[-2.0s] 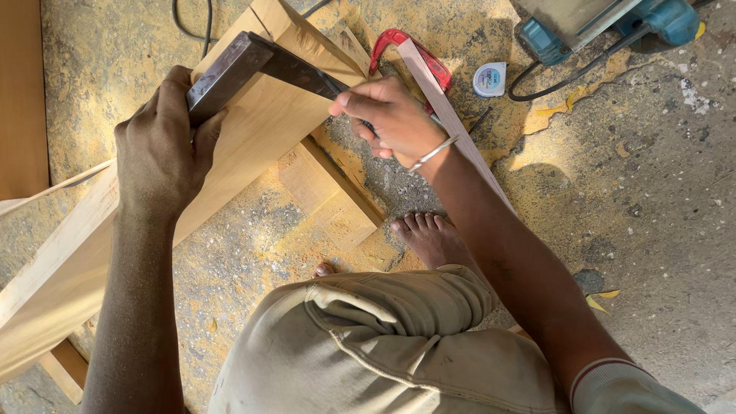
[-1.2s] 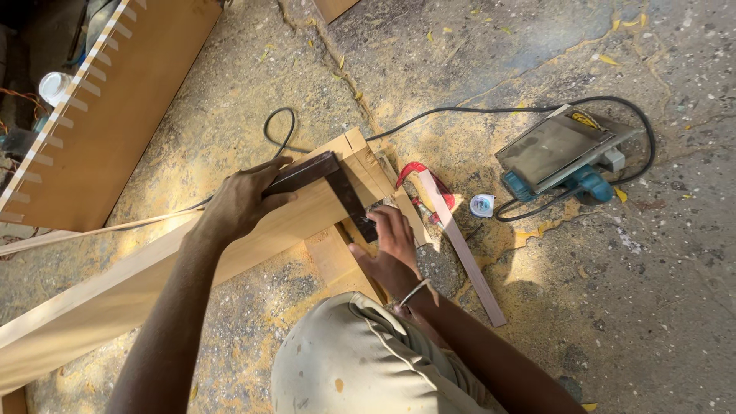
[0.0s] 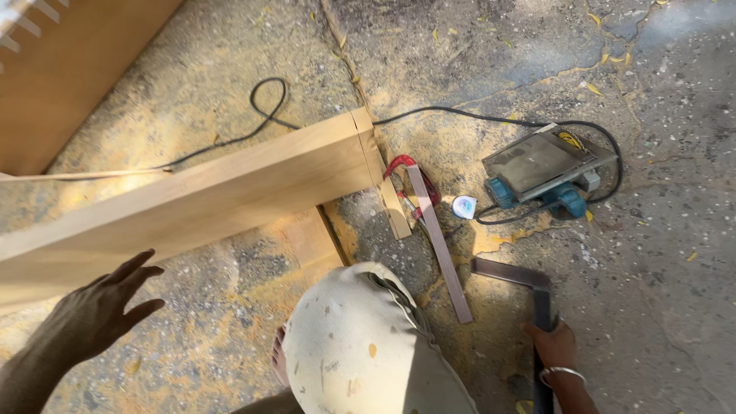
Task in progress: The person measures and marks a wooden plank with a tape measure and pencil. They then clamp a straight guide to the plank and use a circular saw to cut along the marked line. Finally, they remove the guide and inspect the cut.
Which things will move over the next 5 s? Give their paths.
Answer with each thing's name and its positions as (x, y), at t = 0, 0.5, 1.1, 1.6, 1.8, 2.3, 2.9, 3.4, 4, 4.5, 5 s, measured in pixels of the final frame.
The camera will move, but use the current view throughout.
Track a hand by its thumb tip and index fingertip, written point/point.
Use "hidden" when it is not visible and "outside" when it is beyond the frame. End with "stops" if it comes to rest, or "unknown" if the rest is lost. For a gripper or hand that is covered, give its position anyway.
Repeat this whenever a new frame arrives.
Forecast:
long wooden plank: (184, 209) (184, 209) (184, 209) (184, 209) (184, 209) (2, 280) (62, 278) (103, 286) (141, 293) (139, 268) (194, 234)
metal try square: (538, 283) (514, 268) hidden hidden hidden hidden hidden hidden hidden hidden (556, 237)
left hand: (158, 307)/(156, 274) (154, 336)/(149, 315) (180, 348)/(172, 334) (160, 322)/(195, 324) (141, 296)/(176, 289) (133, 296)/(155, 279) (144, 320)/(154, 297) (139, 353)/(170, 331) (162, 361)/(189, 352) (150, 337)/(186, 337) (151, 311)/(181, 324)
right hand: (522, 323)/(542, 334) (504, 300)/(511, 306) (325, 327)/(324, 339) (308, 325)/(311, 338) (302, 321)/(306, 334) (301, 309)/(308, 325) (306, 313)/(309, 335) (303, 310)/(303, 335) (327, 236)/(334, 263) (385, 119)/(417, 129) (405, 156)/(429, 155)

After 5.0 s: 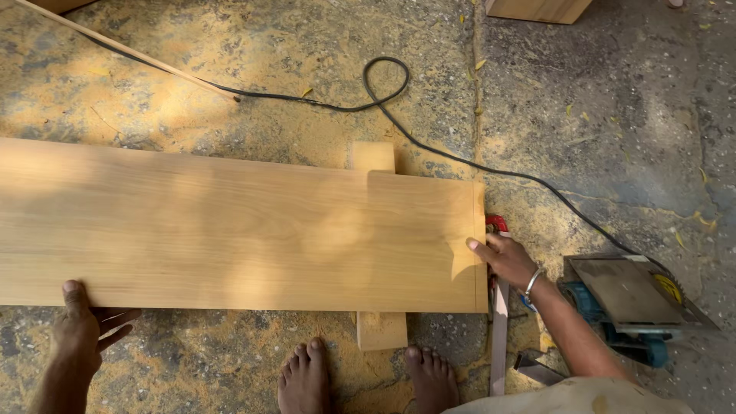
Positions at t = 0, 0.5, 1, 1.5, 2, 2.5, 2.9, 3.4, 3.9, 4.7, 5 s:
long wooden plank: (195, 228) (247, 257) (247, 257) (300, 233) (287, 233) (273, 240) stops
black pencil: hidden hidden hidden outside outside outside outside (517, 373) hidden hidden (516, 271)
small white and blue tape measure: (528, 301) (528, 301) (528, 301) (528, 301) (528, 301) (528, 301) (528, 301) (528, 301) (529, 298) (514, 292) (470, 272)
left hand: (79, 292)/(110, 310) (145, 286)/(124, 300) (377, 219)/(357, 193) (491, 222)/(464, 209) (444, 223)/(426, 214) (453, 220)/(450, 201) (426, 259)/(430, 242) (472, 285)/(474, 262) (421, 230)/(420, 219) (465, 270)/(458, 267) (473, 256)/(468, 258)
right hand: (469, 246)/(479, 244) (415, 366)/(419, 352) (416, 376)/(416, 361) (405, 366)/(405, 355) (407, 359)/(407, 358) (506, 355)/(508, 363) (513, 338)/(516, 345) (490, 373)/(495, 381) (515, 301)/(529, 304) (498, 294)/(514, 290) (462, 283)/(468, 269)

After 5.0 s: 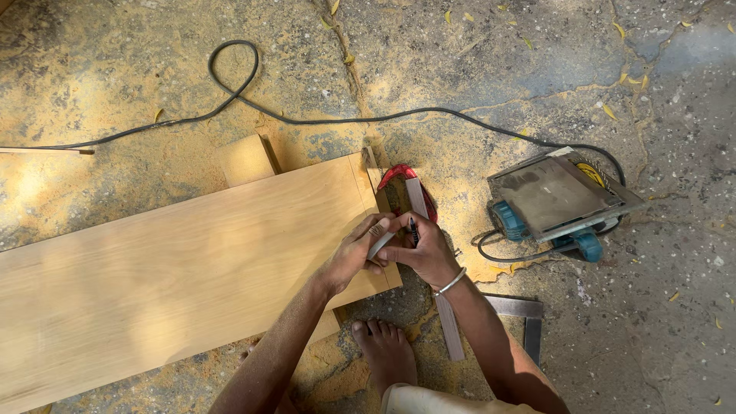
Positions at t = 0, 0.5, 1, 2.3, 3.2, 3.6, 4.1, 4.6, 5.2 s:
black pencil: (414, 233) (404, 153) (382, 147) (381, 149) (370, 173) (363, 188) (362, 166) stops
small white and blue tape measure: (381, 243) (310, 181) (304, 173) (305, 173) (309, 173) (299, 176) stops
left hand: (384, 222)/(393, 219) (323, 174)/(312, 171) (309, 171)/(304, 169) (308, 172)/(303, 171) (312, 173)/(309, 175) (305, 176)/(302, 176) stops
right hand: (382, 253)/(392, 232) (376, 163)/(379, 160) (370, 153)/(373, 154) (371, 151)/(373, 152) outside (368, 178)/(361, 172) (351, 165)/(347, 165) stops

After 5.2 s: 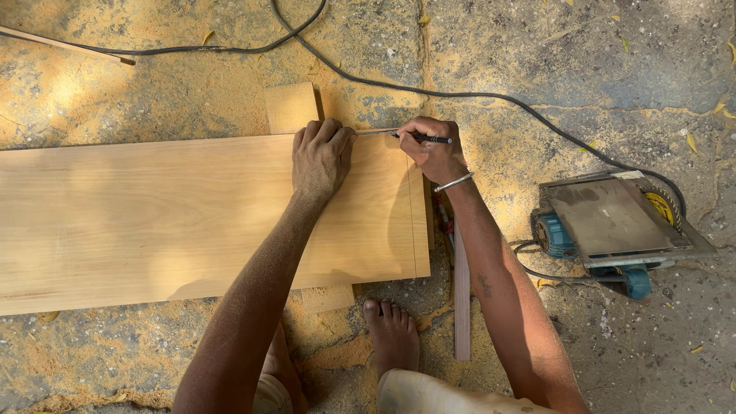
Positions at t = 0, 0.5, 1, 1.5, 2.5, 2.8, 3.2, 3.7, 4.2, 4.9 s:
black pencil: (425, 138) (424, 138) (423, 138) (433, 274) (441, 277) (440, 271) (440, 268) (442, 267) (440, 267) (470, 292)
small white and blue tape measure: (350, 137) (350, 136) (350, 134) (349, 133) (361, 263) (364, 265) stops
left hand: (353, 135)/(349, 135) (354, 135)/(349, 133) (354, 134)/(350, 133) (353, 132)/(349, 130) (364, 264)/(357, 258) (367, 263)/(358, 262) (366, 267)/(360, 265) stops
right hand: (402, 134)/(400, 137) (402, 133)/(401, 134) (402, 132)/(401, 134) (404, 271)/(401, 274) (423, 260)/(425, 255) (420, 257)/(423, 253) (422, 255)/(424, 254) (421, 255)/(425, 253) (419, 255)/(424, 253) (444, 279)/(441, 272)

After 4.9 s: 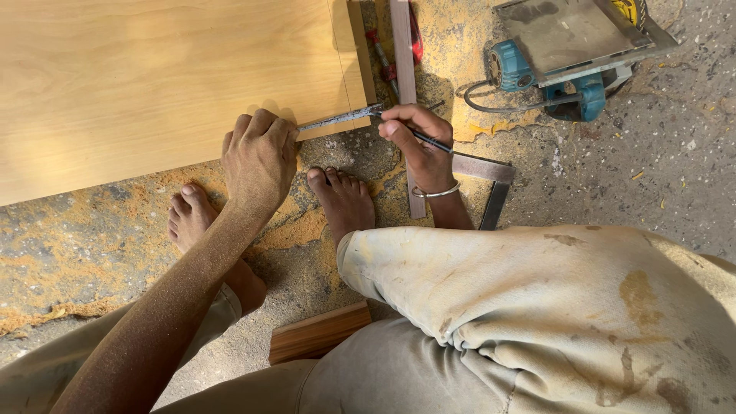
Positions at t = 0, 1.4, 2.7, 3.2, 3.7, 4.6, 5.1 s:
black pencil: (421, 135) (375, 130) (376, 133) (378, 133) (433, 122) (425, 156) (413, 159)
right hand: (390, 122)/(386, 118) (350, 125)/(350, 125) (351, 126)/(351, 126) (352, 128)/(352, 126) (416, 106)/(400, 97) (403, 145)/(397, 135) (390, 150)/(385, 140)

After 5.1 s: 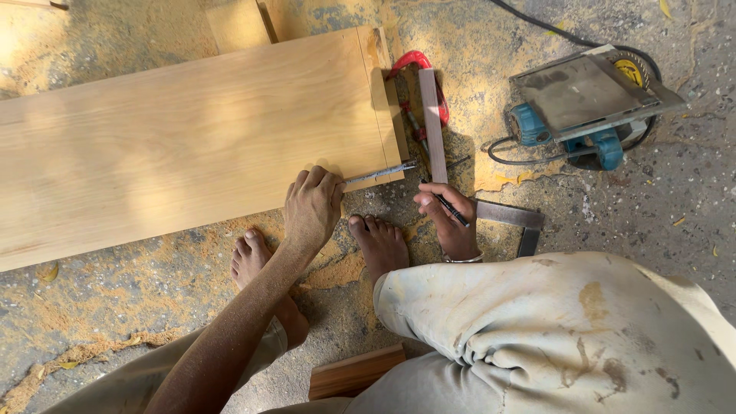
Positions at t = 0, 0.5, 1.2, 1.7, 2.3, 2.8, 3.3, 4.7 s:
black pencil: (446, 205) (431, 212) (473, 124) (449, 88) stops
small white and blue tape measure: (339, 185) (408, 196) (453, 142) (477, 102) stops
pinkish-brown straight guide strip: (436, 155) (436, 155) (436, 155) (436, 155) (430, 147) (349, 148) (351, 135) (352, 142)
left hand: (341, 184)/(335, 184) (396, 177)/(404, 180) (352, 139)/(333, 121) (328, 53)/(325, 53) (333, 37)/(325, 52) (338, 78)/(324, 42) (333, 79)/(321, 47) (330, 77)/(320, 47)
right hand: (426, 196)/(423, 187) (401, 209)/(408, 178) (441, 158)/(457, 129) (451, 169)/(457, 151) (438, 204)/(429, 199) (363, 211)/(362, 221) (361, 213)/(355, 213) (356, 211)/(351, 208)

